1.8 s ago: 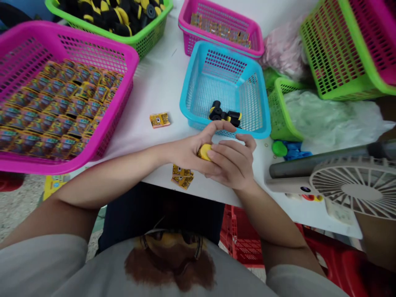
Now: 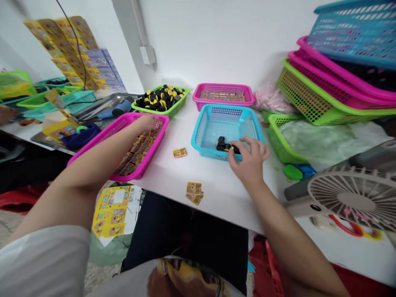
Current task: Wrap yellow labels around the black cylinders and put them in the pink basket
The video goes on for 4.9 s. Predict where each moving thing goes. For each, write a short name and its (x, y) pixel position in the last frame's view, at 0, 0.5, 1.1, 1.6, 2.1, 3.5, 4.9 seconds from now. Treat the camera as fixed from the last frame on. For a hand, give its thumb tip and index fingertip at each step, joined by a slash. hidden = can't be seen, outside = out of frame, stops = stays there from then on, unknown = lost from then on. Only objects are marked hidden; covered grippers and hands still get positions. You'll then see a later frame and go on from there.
black cylinder with yellow cap: hidden hidden hidden (239, 151) (231, 158) (232, 157) (226, 157)
yellow printed label: hidden hidden hidden hidden (200, 184) (218, 166) (216, 160)
left hand: (165, 126)/(163, 121) (173, 145)/(176, 135) (186, 209)/(194, 206) (193, 195)/(202, 193) (197, 191)/(200, 186) (221, 171)/(223, 147) (226, 165)/(225, 137)
right hand: (231, 150)/(229, 144) (231, 141)/(229, 139) (219, 151)/(219, 146) (229, 152)/(235, 148) (223, 159)/(225, 155) (240, 155)/(245, 164) (225, 161)/(237, 165)

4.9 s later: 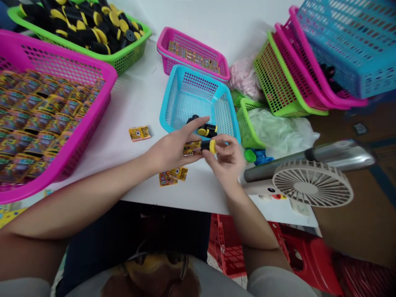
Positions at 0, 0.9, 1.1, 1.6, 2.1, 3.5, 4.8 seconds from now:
black cylinder with yellow cap: (206, 146) (202, 145) (196, 146) (191, 152) (191, 160) hidden hidden
yellow printed label: (168, 178) (168, 178) (168, 178) (168, 178) (168, 178) (168, 178) (153, 188)
left hand: (204, 156)/(206, 120) (205, 158)/(201, 115) (208, 156)/(195, 111) (199, 163)/(198, 137) (203, 178)/(208, 143) (109, 83)/(100, 81) (142, 194)/(154, 186)
right hand: (205, 153)/(218, 156) (198, 160)/(210, 147) (190, 161)/(200, 143) (183, 166)/(188, 151) (183, 175)/(189, 160) (218, 135)/(216, 127) (193, 119)/(197, 111)

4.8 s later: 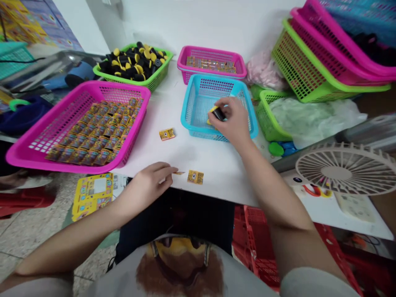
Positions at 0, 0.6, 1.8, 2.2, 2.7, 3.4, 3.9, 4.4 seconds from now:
black cylinder with yellow cap: (217, 114) (239, 131) (219, 141) (210, 145) (216, 140) (219, 139) (210, 138) (213, 139)
yellow printed label: (178, 172) (210, 129) (209, 158) (211, 157) (210, 153) (205, 142) stops
left hand: (170, 176)/(179, 172) (216, 135)/(222, 123) (215, 164)/(220, 137) (215, 161)/(216, 131) (218, 152)/(212, 125) (217, 148)/(200, 126) (213, 147)/(210, 131) (212, 147)/(211, 141)
right hand: (209, 117)/(212, 109) (232, 132)/(244, 125) (222, 140)/(233, 141) (215, 144)/(226, 148) (219, 139)/(230, 141) (222, 139)/(231, 136) (210, 146)/(215, 134) (210, 143)/(216, 138)

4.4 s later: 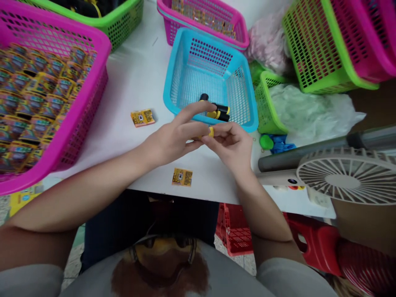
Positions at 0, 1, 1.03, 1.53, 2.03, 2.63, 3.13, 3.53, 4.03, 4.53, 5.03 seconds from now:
black cylinder with yellow cap: (209, 132) (200, 139) (200, 139) (195, 138) (195, 143) hidden hidden hidden hidden hidden hidden
black cylinder with yellow cap: (204, 98) (204, 98) (204, 98) (204, 98) (204, 98) (204, 98) (204, 98) (221, 97) (245, 95) (258, 112) (244, 122)
yellow printed label: (195, 137) (196, 144) (196, 144) (192, 142) (189, 145) hidden hidden hidden hidden hidden hidden
yellow printed label: (182, 177) (182, 177) (182, 177) (182, 177) (182, 177) (182, 177) (182, 177) (181, 171) (204, 162) (202, 137) (211, 147)
left hand: (206, 144)/(206, 136) (215, 153)/(211, 123) (215, 153)/(210, 123) (207, 148)/(204, 119) (206, 151)/(198, 141) (85, 31)/(53, 21) (98, 45)/(91, 53) (181, 206)/(189, 183) (187, 180)/(209, 172) (215, 144)/(204, 135) (212, 153)/(216, 113)
right hand: (205, 138)/(211, 131) (194, 154)/(204, 132) (193, 154)/(204, 133) (193, 153)/(194, 137) (193, 155)/(197, 142) (200, 149)/(192, 151) (225, 124)/(219, 123) (197, 110)/(189, 99) (243, 97)/(238, 80) (238, 119)/(250, 99) (260, 124)/(245, 106)

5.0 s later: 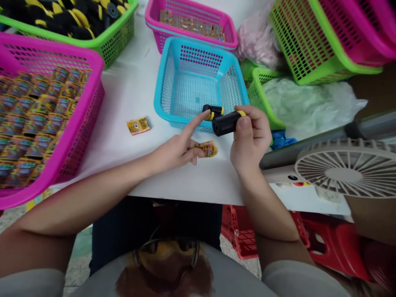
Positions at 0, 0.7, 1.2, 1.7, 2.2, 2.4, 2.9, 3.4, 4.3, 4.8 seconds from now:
black cylinder with yellow cap: (228, 123) (221, 131) (215, 131) (207, 136) (195, 130) (198, 133) (191, 141) (189, 144) (187, 156) hidden
yellow printed label: (205, 149) (204, 141) (203, 136) (195, 140) (197, 145) (198, 147) (189, 145) (186, 150) (180, 163) hidden
left hand: (206, 155)/(207, 115) (204, 148)/(213, 116) (203, 141)/(206, 112) (208, 151)/(205, 110) (205, 143)/(180, 89) (206, 143)/(182, 94) (204, 151)/(192, 131) (199, 158)/(191, 131) (195, 181)/(189, 160) (30, 63)/(27, 61)
right hand: (247, 124)/(233, 106) (232, 124)/(224, 120) (213, 132)/(217, 122) (200, 147)/(207, 129) (191, 151)/(194, 130) (192, 151)/(193, 128) (190, 155)/(185, 134) (187, 161)/(183, 149) (190, 170)/(194, 176) (201, 144)/(193, 146)

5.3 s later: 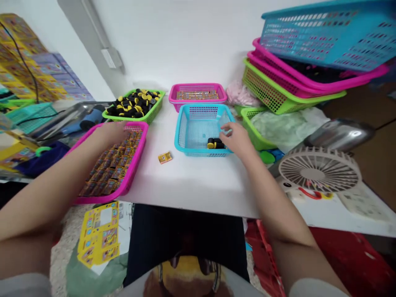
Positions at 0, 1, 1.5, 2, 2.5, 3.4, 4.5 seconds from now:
black cylinder with yellow cap: hidden (212, 142) (212, 146) (218, 143) (214, 148) (206, 153) (204, 161)
yellow printed label: (165, 158) (165, 157) (164, 157) (205, 164) (197, 162) (193, 160) (194, 163)
right hand: (221, 136)/(219, 132) (215, 145)/(206, 140) (215, 149)/(205, 145) (219, 147)/(218, 138) (218, 147)/(219, 147) (210, 154)/(217, 159) (204, 167)/(210, 165)

